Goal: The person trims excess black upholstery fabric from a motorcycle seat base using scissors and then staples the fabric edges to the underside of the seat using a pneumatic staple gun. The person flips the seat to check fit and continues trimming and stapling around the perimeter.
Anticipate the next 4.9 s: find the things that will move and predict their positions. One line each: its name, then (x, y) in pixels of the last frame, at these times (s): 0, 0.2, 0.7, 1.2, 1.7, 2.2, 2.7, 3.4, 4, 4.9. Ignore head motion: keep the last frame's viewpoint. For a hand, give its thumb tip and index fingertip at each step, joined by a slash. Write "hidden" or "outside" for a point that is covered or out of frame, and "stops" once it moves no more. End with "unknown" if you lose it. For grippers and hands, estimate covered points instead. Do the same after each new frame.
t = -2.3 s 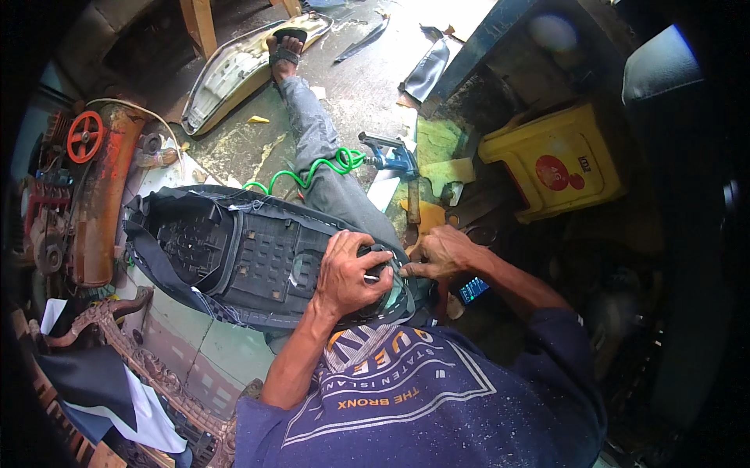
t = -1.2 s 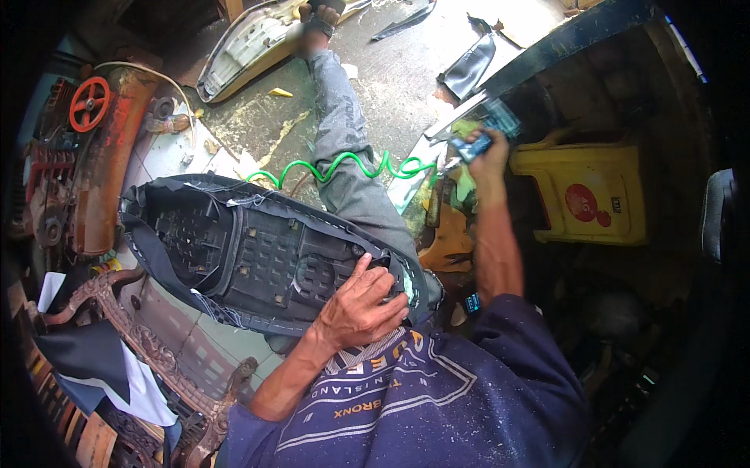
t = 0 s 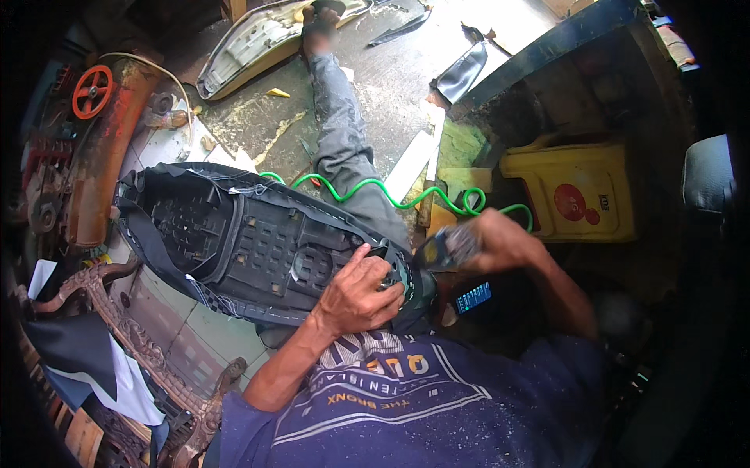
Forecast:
black motorcycle seat: (267, 246) (267, 248) (269, 243) (283, 238) (289, 238) (280, 236) (277, 235) (270, 236) (254, 236) (247, 239)
blue pneumatic staple gun: (451, 248) (468, 174) (430, 177) stops
large black-handled scissors: hidden (460, 249) (460, 249) (473, 242) (490, 244) (460, 264) (449, 263) (428, 251) (396, 241) (182, 211)
left hand: (394, 299)/(399, 287) (394, 306)/(399, 294) (403, 284)/(395, 254) (393, 279)/(395, 265) (394, 293)/(395, 279) (396, 291)/(398, 278) (393, 295)/(395, 280) (390, 307)/(398, 297) (401, 308)/(404, 305) (449, 349)/(446, 346)
right hand: (466, 265)/(454, 245) (468, 180)/(461, 177) (448, 219)/(447, 217) (465, 262)/(475, 243) (496, 287)/(471, 268) (472, 280)/(443, 295) (450, 282)/(430, 300) (421, 287)/(412, 274) (422, 273)/(412, 276) (300, 196)/(335, 217)

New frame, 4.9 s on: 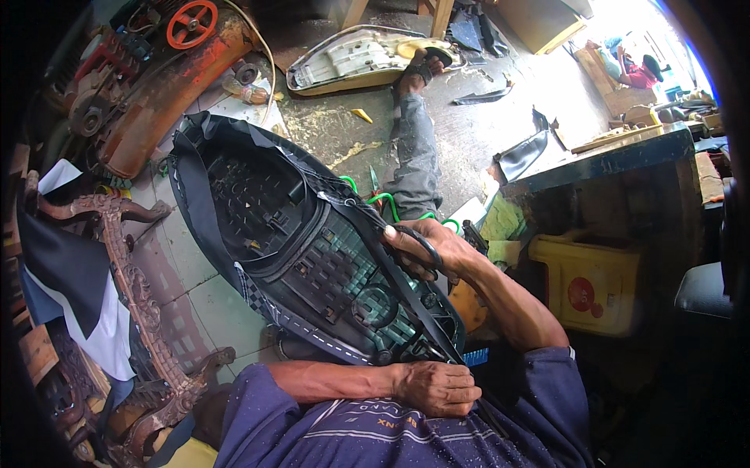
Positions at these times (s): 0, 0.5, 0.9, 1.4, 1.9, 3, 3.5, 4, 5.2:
black motorcycle seat: (307, 248) (305, 241) (302, 237) (297, 233) (295, 231) (288, 222) (300, 225) (343, 262) (322, 254)
large black-handled scissors: (393, 235) (414, 257) (404, 235) (408, 244) (411, 232) (385, 202) (387, 206) (517, 279) (488, 289)
long strip of black upholstery fabric: (416, 307) (361, 221) (352, 210) (344, 211) (341, 207) (328, 211) (321, 210) (345, 233) (242, 191)
left hand: (464, 403)/(463, 399) (348, 220)/(345, 202) (349, 225)/(349, 214) (358, 228)/(356, 211) (358, 232)/(357, 218) (364, 247)/(358, 238) (331, 249)/(321, 254) (420, 300)/(399, 297) (213, 246)/(219, 240)
right hand: (386, 232)/(403, 260) (406, 258)/(413, 278) (402, 234)/(404, 260) (404, 247)/(405, 265) (414, 222)/(406, 254) (370, 196)/(389, 229) (381, 226)/(381, 232) (498, 286)/(501, 269) (474, 297)/(493, 278)

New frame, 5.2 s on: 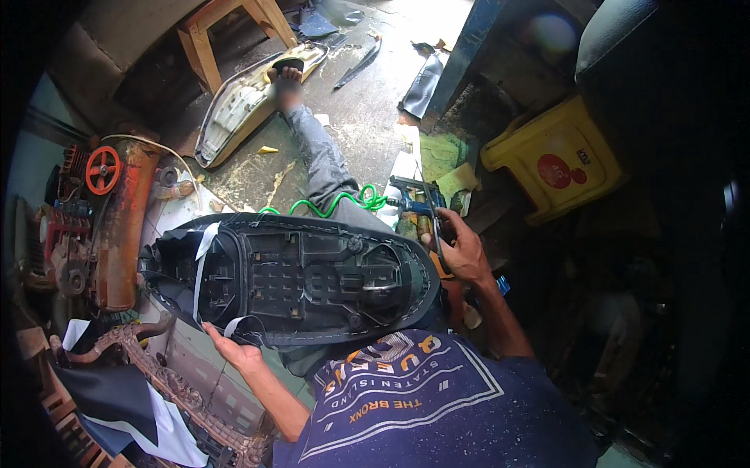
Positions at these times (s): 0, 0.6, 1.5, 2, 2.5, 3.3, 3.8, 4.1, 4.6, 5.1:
black motorcycle seat: (291, 278) (202, 259) (282, 242) (284, 240) stops
large black-handled scissors: (436, 225) (437, 223) (372, 267) (352, 284) (351, 281) (346, 270) (349, 258) (353, 257) (354, 262) (366, 209)
long strip of black upholstery fabric: (202, 267) (141, 229) (266, 221) (267, 219) (264, 216) (260, 214) (260, 214) (260, 215) (260, 215) (267, 218)
left hand: (200, 319)/(209, 313) (125, 287)/(136, 278) (325, 269)/(331, 246) (328, 240)/(329, 231) (323, 234)/(320, 225) (316, 222)/(314, 215) (316, 225)/(316, 219) (318, 229)/(317, 223) (319, 230)/(319, 225) (323, 247)/(323, 242)
right hand: (424, 239)/(437, 211) (419, 236)/(430, 210) (370, 272)/(360, 273) (361, 279)/(340, 295) (358, 275)/(340, 293) (351, 262)/(332, 280) (353, 251)/(338, 272) (352, 251)/(344, 271) (356, 252)/(353, 271) (364, 199)/(362, 220)

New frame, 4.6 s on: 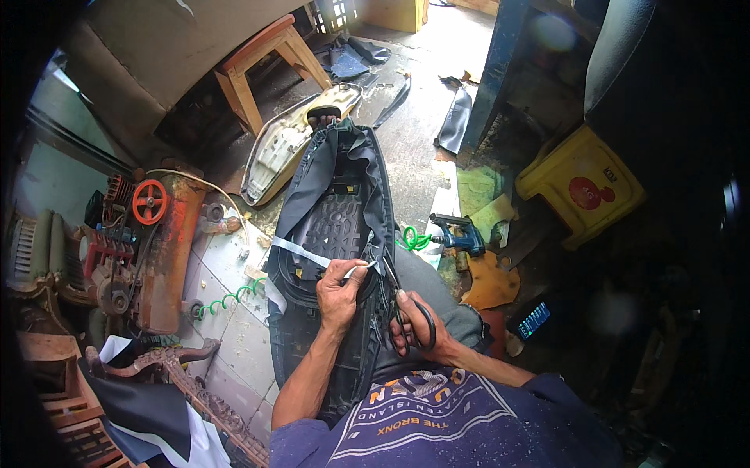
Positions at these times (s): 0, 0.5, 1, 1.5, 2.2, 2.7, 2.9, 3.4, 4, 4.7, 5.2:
black motorcycle seat: (330, 275) (331, 273) (331, 272) (345, 293) (346, 301) (347, 301) (347, 301) (357, 304) (366, 302) (376, 302) (372, 308)
large black-handled scissors: (398, 297) (409, 247) (416, 222) (440, 246) (432, 275) (436, 265) (440, 276) (464, 280) (487, 290) (520, 303) (540, 305)
long strip of black upholstery fabric: (309, 254) (316, 257) (318, 260) (318, 307) (335, 239) (338, 237) (344, 235) (361, 236) (377, 238) (389, 244) (398, 259)
left hand: (365, 268)/(365, 263) (369, 284)/(369, 279) (374, 300)/(374, 295) (356, 372)/(356, 371) (404, 213)/(392, 208) (401, 213)/(401, 213) (397, 216)/(407, 219) (441, 271)/(437, 272) (465, 306)/(468, 294) (515, 286)/(511, 273) (528, 317)/(527, 304)
right hand: (400, 288)/(397, 305) (406, 238)/(405, 257) (415, 211)/(412, 230) (435, 243)/(435, 258) (436, 266)/(431, 291) (440, 252)/(428, 269) (443, 267)/(431, 283) (469, 279)/(461, 300) (492, 276)/(478, 302) (533, 286)/(506, 324) (547, 275)/(532, 316)

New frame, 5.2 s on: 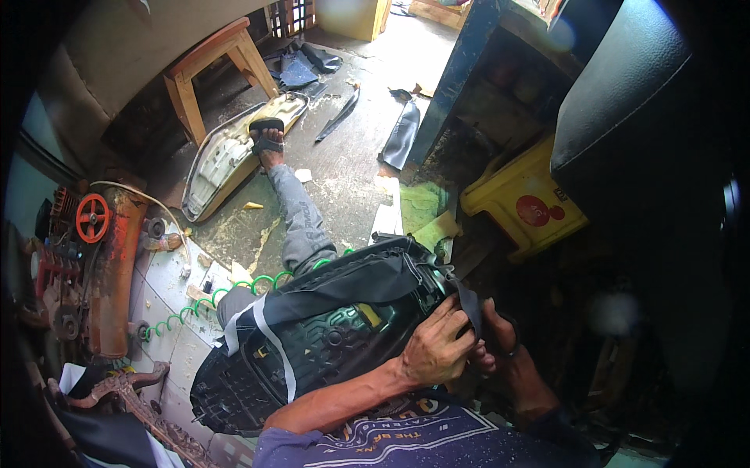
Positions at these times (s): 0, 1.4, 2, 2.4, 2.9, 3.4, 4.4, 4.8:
large black-handled scissors: (486, 328) (491, 334) (493, 301) (486, 293) (491, 282) (490, 273) (488, 257) (485, 260)
left hand: (475, 343)/(474, 331) (479, 345)/(477, 334) (488, 348)/(482, 340) (485, 370)/(481, 360) (491, 380)/(491, 368) (506, 375)/(501, 365) (512, 380)/(517, 368) (514, 378)/(516, 367)
right hand: (493, 298)/(479, 340) (498, 309)/(473, 336) (485, 287)/(459, 303) (481, 287)/(464, 305) (493, 280)/(483, 303) (487, 285)/(484, 289) (504, 271)/(492, 275) (489, 261)/(479, 290)

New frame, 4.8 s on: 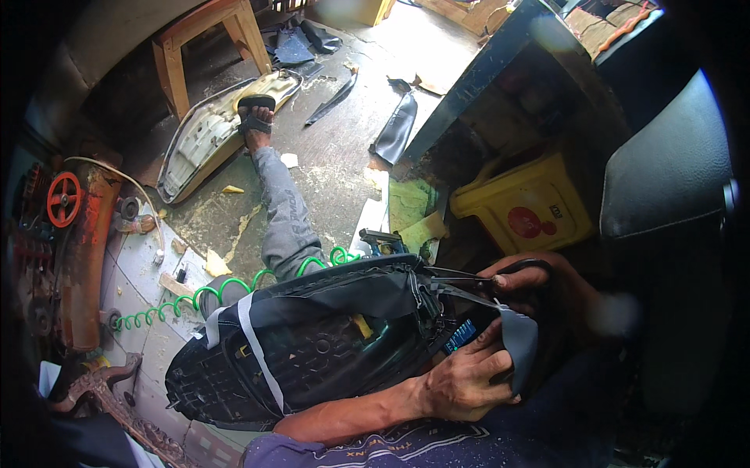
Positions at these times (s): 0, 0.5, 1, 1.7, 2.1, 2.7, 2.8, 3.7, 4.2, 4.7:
black motorcycle seat: (299, 345) (300, 350) (298, 346) (301, 333) (302, 332) (275, 276) (274, 288) (264, 283) (260, 280) (259, 280)
blue pneumatic staple gun: (383, 243) (383, 243) (383, 243) (383, 243) (383, 243) (383, 243) (383, 243) (383, 243) (401, 246) (385, 228)
large black-handled scissors: (490, 278) (480, 279) (469, 280) (465, 309) (456, 311) (438, 315) stops
long strip of black upholstery fabric: (334, 298) (333, 304) (327, 302) (137, 225) (140, 246) stops
left hand: (508, 395)/(512, 387) (498, 411)/(506, 406) (502, 438)/(501, 428) (49, 243)/(48, 248) (249, 295)/(245, 280) (206, 209)/(197, 232) (209, 215)/(204, 237) (194, 254)/(191, 226) (186, 261)/(186, 238) (189, 264)/(184, 237)
right hand: (493, 281)/(477, 306) (472, 293)/(475, 304) (462, 296)/(471, 297) (457, 307)/(466, 303) (449, 308)/(463, 304) (394, 268)/(366, 247) (393, 270)/(363, 252) (374, 260)/(372, 261) (410, 237)/(406, 236) (397, 238)/(391, 229)

